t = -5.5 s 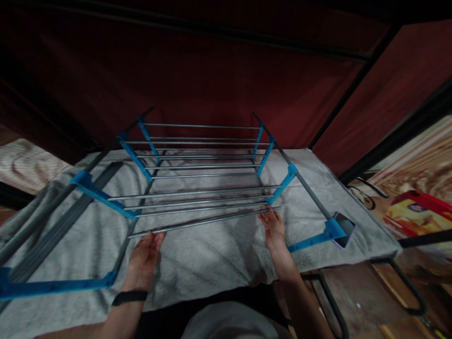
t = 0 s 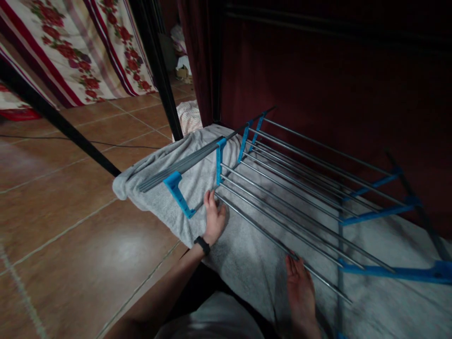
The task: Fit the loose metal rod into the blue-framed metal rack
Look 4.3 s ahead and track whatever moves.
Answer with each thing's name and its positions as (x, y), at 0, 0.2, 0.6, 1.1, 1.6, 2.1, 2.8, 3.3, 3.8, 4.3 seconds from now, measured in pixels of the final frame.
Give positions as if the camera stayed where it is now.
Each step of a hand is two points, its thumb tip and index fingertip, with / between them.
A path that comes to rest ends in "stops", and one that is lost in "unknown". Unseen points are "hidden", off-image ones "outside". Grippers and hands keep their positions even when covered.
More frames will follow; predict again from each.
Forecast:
loose silver metal rod: (266, 234) (265, 234) (265, 235) (266, 235) (268, 237) (267, 237) (258, 227) (267, 225) (280, 230) (288, 231)
left hand: (225, 206)/(217, 192) (225, 202)/(217, 197) (235, 206)/(229, 206) (239, 210)/(229, 210) (239, 211)/(227, 211) (239, 211)/(230, 211) (241, 217)/(238, 215) (237, 214)/(240, 209) (234, 209)/(236, 203) (232, 208)/(233, 202)
right hand: (300, 260)/(298, 261) (300, 260)/(298, 261) (299, 260)/(298, 260) (298, 260)/(297, 259) (297, 260)/(296, 258) (296, 259)/(296, 256) (301, 260)/(302, 262) (333, 264)/(331, 264) (361, 271)/(358, 270) (395, 285)/(371, 271)

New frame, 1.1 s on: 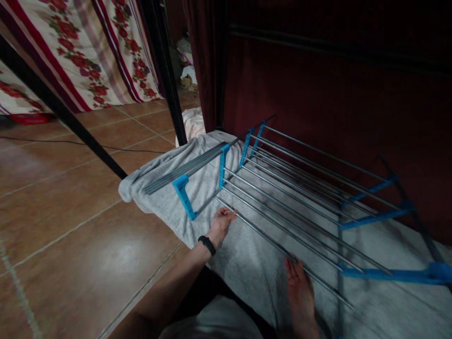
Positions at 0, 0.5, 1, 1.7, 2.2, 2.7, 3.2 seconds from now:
loose silver metal rod: (267, 238) (269, 240) (268, 240) (259, 230) (268, 228) (281, 232) (288, 233)
left hand: (240, 212)/(230, 212) (240, 213)/(228, 214) (241, 214)/(232, 214) (243, 220)/(240, 218) (238, 217)/(241, 212) (235, 212)/(237, 206) (233, 211)/(235, 205)
right hand: (299, 263)/(297, 263) (298, 263)/(296, 262) (296, 262)/(296, 260) (301, 263)/(302, 266) (333, 266)/(330, 267) (359, 273)/(356, 273) (391, 286)/(369, 273)

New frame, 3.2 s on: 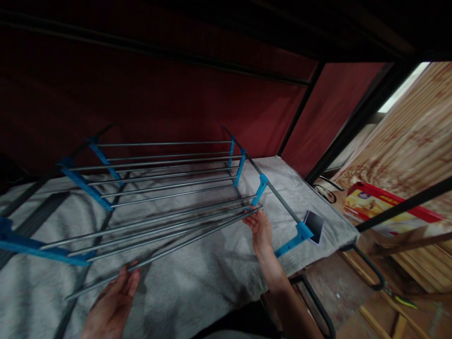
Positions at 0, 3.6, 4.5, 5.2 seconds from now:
loose silver metal rod: (198, 236) (188, 243) (139, 248) (97, 216)
left hand: (131, 275)/(125, 269) (136, 285)/(125, 251) (121, 257)/(66, 255) (132, 252)/(137, 232)
right hand: (258, 209)/(252, 210) (250, 231)/(250, 229) (228, 245)/(229, 237) (199, 270)/(198, 268)

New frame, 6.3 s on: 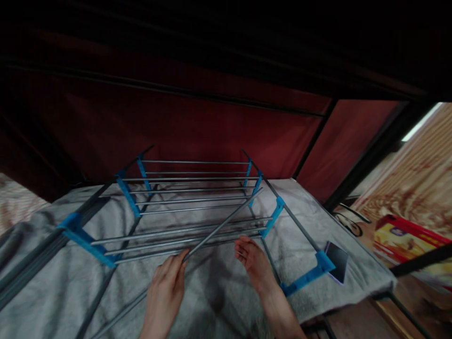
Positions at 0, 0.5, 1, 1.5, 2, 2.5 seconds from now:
loose silver metal rod: (200, 244) (223, 241) (225, 236) (223, 233) (220, 227) (216, 221)
left hand: (184, 264)/(189, 251) (196, 262)/(201, 252) unknown
right hand: (242, 243)/(243, 240) (256, 226)/(256, 225) (260, 215)/(259, 216) (260, 214)/(259, 214) (263, 216)/(264, 216) (275, 217)/(280, 206)

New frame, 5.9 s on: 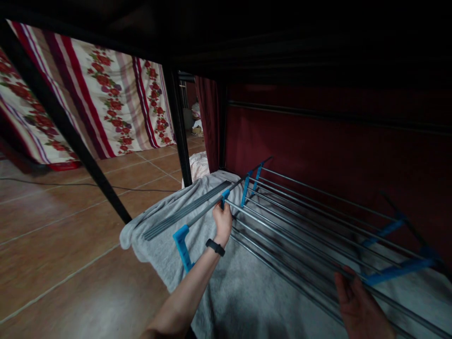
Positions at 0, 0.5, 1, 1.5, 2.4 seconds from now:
loose silver metal rod: (293, 242) (293, 242) (302, 250) (293, 238) (296, 241)
left hand: (225, 202)/(228, 199) (225, 203)/(227, 199) (227, 203)/(228, 199) (252, 223)/(261, 215) (258, 220)/(267, 219)

